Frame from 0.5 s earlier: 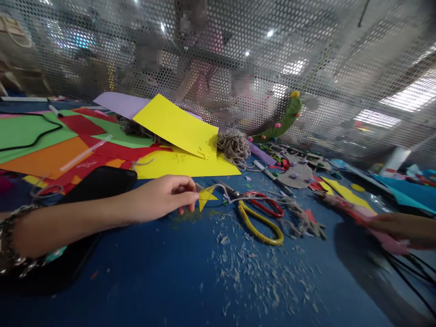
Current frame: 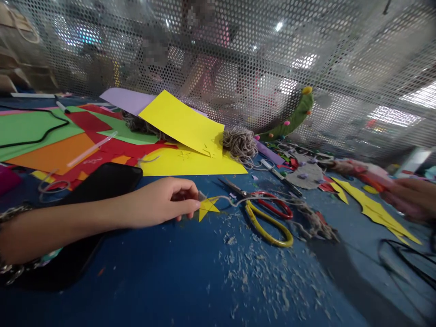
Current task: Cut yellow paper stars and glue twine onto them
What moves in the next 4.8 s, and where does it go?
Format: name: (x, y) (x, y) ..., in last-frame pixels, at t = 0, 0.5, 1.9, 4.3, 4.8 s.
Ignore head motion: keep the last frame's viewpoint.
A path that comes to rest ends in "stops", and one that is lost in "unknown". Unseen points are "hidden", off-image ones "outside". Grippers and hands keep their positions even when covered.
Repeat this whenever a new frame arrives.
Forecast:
yellow paper star: (206, 207) hidden (205, 224) (208, 223) (209, 222)
strand of gray twine: (232, 202) hidden (227, 226) (240, 227) (238, 223)
pink hot glue gun: hidden (283, 183) (269, 196) hidden hidden

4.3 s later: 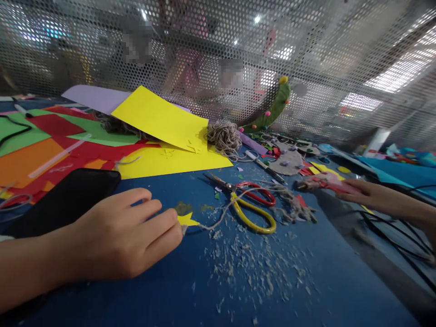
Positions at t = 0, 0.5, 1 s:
strand of gray twine: (219, 220) (216, 216) (202, 209)

